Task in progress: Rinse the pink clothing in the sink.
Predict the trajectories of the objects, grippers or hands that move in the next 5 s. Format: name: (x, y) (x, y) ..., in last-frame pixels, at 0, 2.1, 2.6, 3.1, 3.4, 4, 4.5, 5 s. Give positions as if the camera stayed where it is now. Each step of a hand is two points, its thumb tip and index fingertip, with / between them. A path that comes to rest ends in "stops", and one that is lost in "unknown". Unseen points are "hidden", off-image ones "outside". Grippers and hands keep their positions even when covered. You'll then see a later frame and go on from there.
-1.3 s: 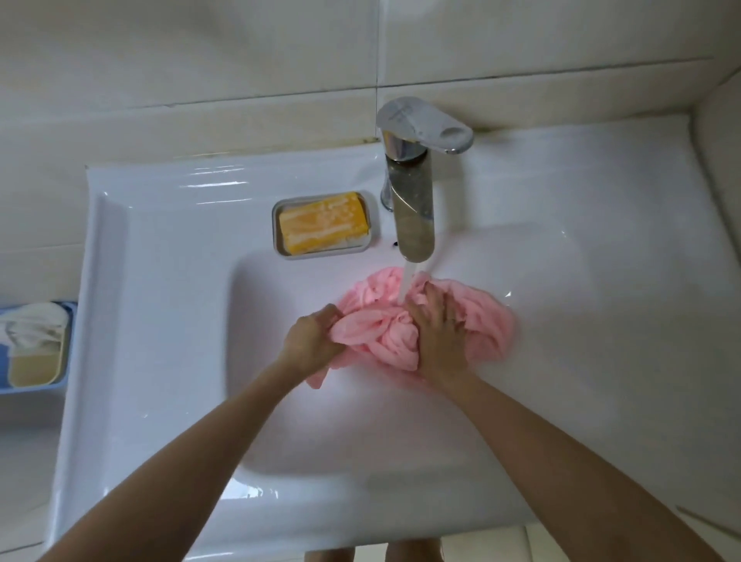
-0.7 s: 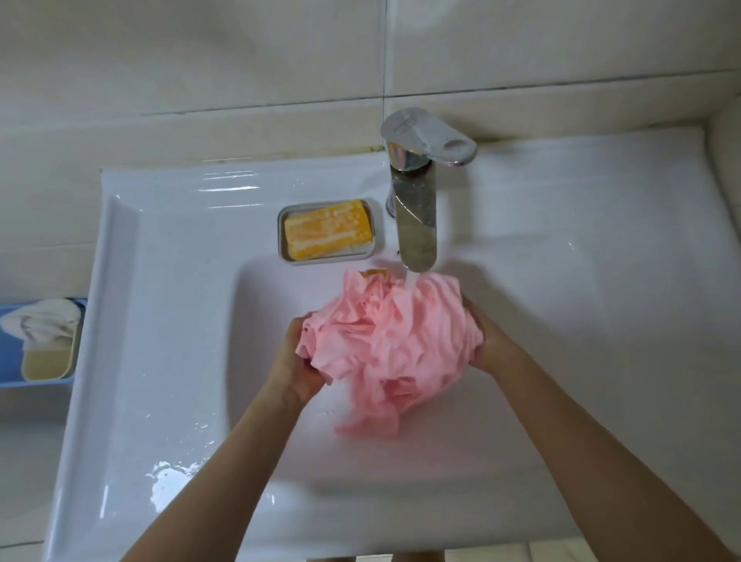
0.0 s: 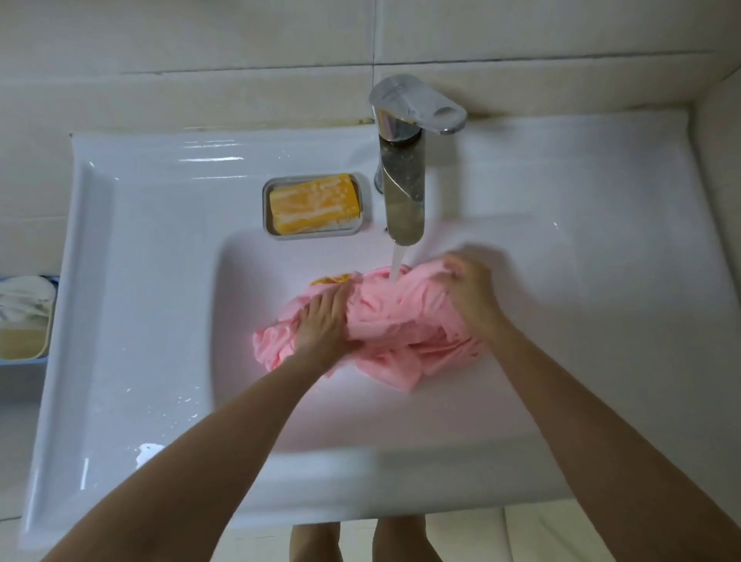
pink clothing: (380, 324) (386, 325) (393, 335) (413, 323) (415, 334) (390, 335) (390, 336) (376, 334)
left hand: (368, 345)/(344, 283) (392, 352)/(365, 326) (363, 354)/(361, 341) (410, 330)/(398, 284) (418, 364)/(390, 291) (349, 332)/(350, 325) (365, 356)/(353, 349) (347, 335)/(351, 336)
right hand: (433, 278)/(434, 276) (369, 326)/(384, 317) (362, 341)/(373, 332) (456, 289)/(445, 290) (432, 282)/(456, 252) (351, 350)/(354, 336) (348, 323)/(360, 308) (370, 305)/(372, 293)

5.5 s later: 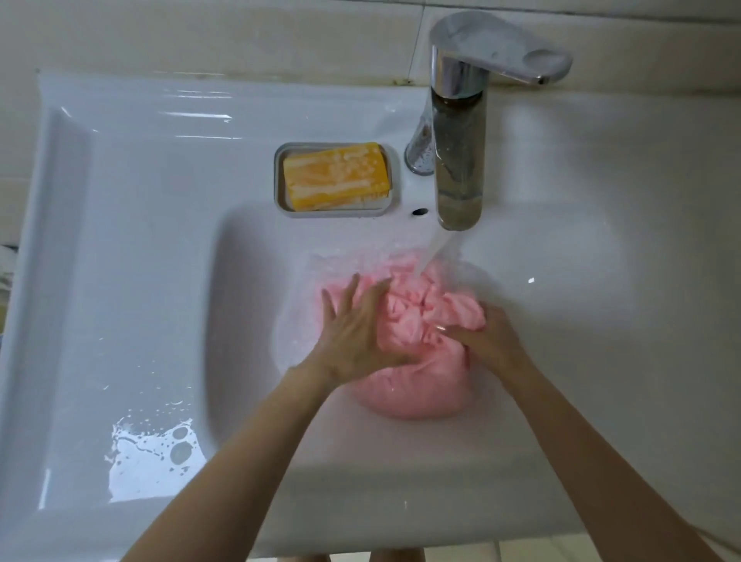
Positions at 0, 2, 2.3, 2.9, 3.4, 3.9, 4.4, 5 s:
pink clothing: (411, 342) (399, 342) (407, 339) (400, 344) (407, 329) (408, 330) (426, 357) (404, 353)
left hand: (423, 357)/(388, 277) (364, 308)/(351, 294) (376, 291)/(390, 307) (402, 342)/(396, 326) (411, 346)/(398, 292) (374, 274)/(349, 277) (387, 311)/(369, 319) (389, 322)/(382, 309)
right hand: (427, 325)/(452, 303) (413, 294)/(403, 302) (438, 300)/(425, 298) (398, 315)/(410, 321) (538, 185)/(562, 131) (491, 241)/(501, 221) (464, 321)/(476, 338) (398, 312)/(414, 304)

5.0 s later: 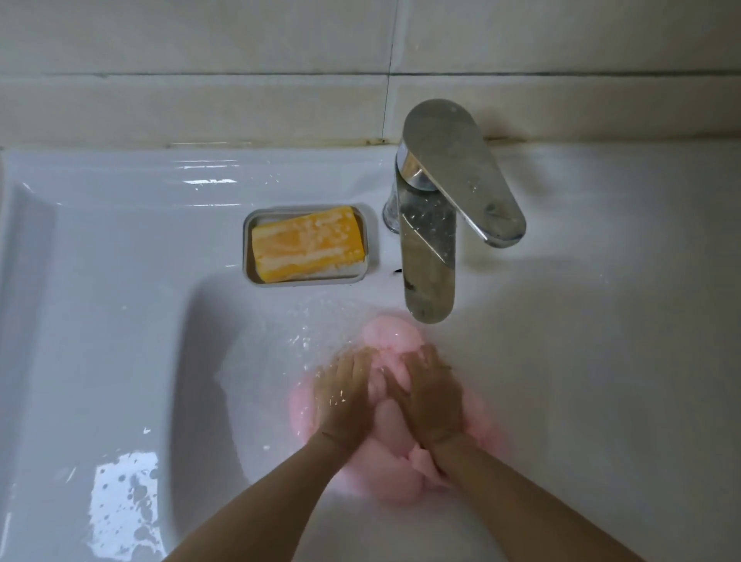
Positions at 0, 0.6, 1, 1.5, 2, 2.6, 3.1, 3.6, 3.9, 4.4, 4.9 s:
pink clothing: (391, 415) (408, 396) (407, 423) (400, 400) (406, 371) (382, 410) (382, 416) (384, 399) (391, 428) (403, 409) (396, 380)
left hand: (375, 381)/(368, 365) (423, 406)/(399, 356) (427, 467)/(394, 390) (391, 388)/(380, 377) (405, 348)/(389, 328) (402, 418)/(366, 367) (373, 367)/(367, 362) (402, 357)/(390, 335) (375, 437)/(344, 382) (398, 432)/(379, 380) (388, 366)/(385, 371)
right hand: (384, 370)/(401, 360) (422, 353)/(424, 360) (423, 433)/(444, 381) (416, 375)/(411, 365) (426, 334)/(426, 340) (359, 384)/(373, 340) (380, 350)/(386, 370) (399, 329)/(403, 338) (408, 426)/(441, 434) (385, 416)/(398, 372) (389, 352)/(405, 364)

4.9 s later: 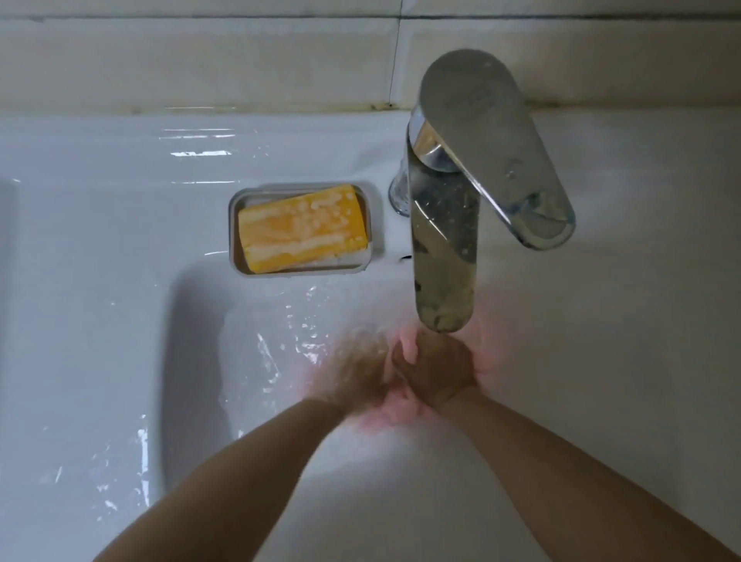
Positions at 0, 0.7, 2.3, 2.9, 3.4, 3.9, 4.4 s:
pink clothing: (401, 371) (426, 406) (427, 406) (425, 404) (424, 402) (407, 378) (409, 362)
left hand: (392, 356)/(389, 360) (417, 468)/(387, 353) (406, 410)/(383, 353) unknown
right hand: (394, 343)/(410, 353) (431, 378)/(459, 310) (389, 388)/(402, 346) unknown

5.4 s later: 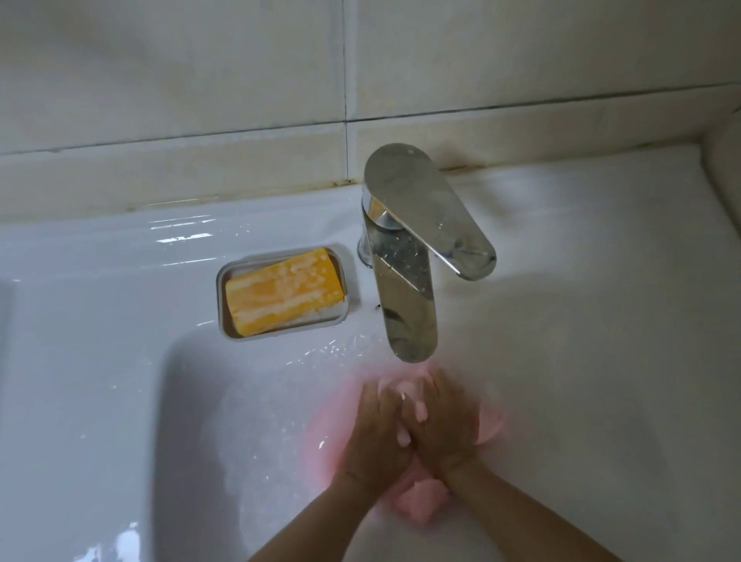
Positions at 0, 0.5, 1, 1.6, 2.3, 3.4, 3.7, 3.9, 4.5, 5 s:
pink clothing: (403, 435) (400, 430) (388, 442) (392, 424) (389, 432) (388, 455) (394, 455) (397, 445) (392, 430) (382, 468)
left hand: (413, 420)/(414, 401) (408, 388)/(372, 344) (409, 478)/(379, 417) (394, 360)/(384, 361) (395, 441)/(362, 394) (395, 447)/(355, 416) (388, 443)/(364, 416) (384, 410)/(372, 413) (387, 369)/(347, 337) (385, 473)/(379, 438)
right hand: (403, 396)/(414, 395) (422, 369)/(424, 369) (377, 432)/(389, 401) (426, 354)/(418, 367) (378, 418)/(388, 391) (403, 423)/(421, 375) (386, 422)/(395, 409) (395, 393)/(401, 404) (409, 370)/(417, 385) (382, 422)/(396, 429)

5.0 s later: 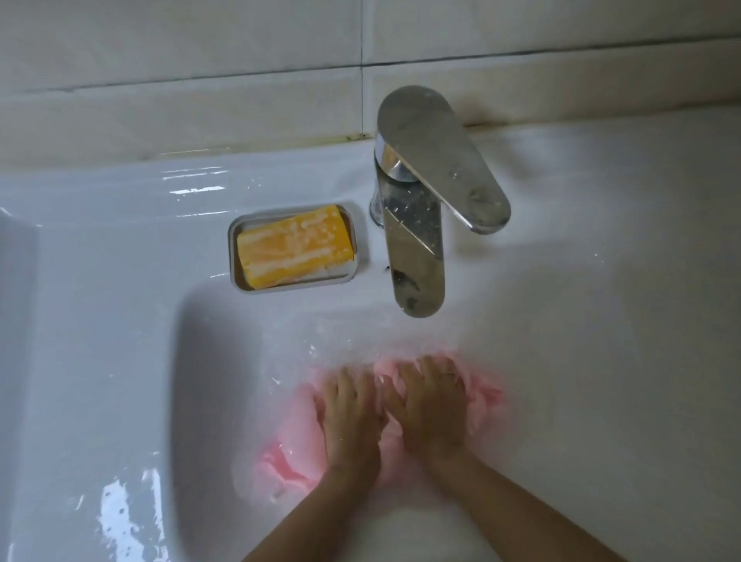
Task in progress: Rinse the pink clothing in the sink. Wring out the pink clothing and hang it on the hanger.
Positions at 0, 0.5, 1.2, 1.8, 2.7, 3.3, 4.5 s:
pink clothing: (384, 423) (391, 375) (397, 457) hidden hidden hidden hidden
left hand: (387, 429)/(382, 395) (375, 334)/(375, 333) (240, 369)/(249, 381) unknown
right hand: (386, 380)/(399, 388) (405, 312)/(405, 328) (579, 357)/(691, 408) unknown

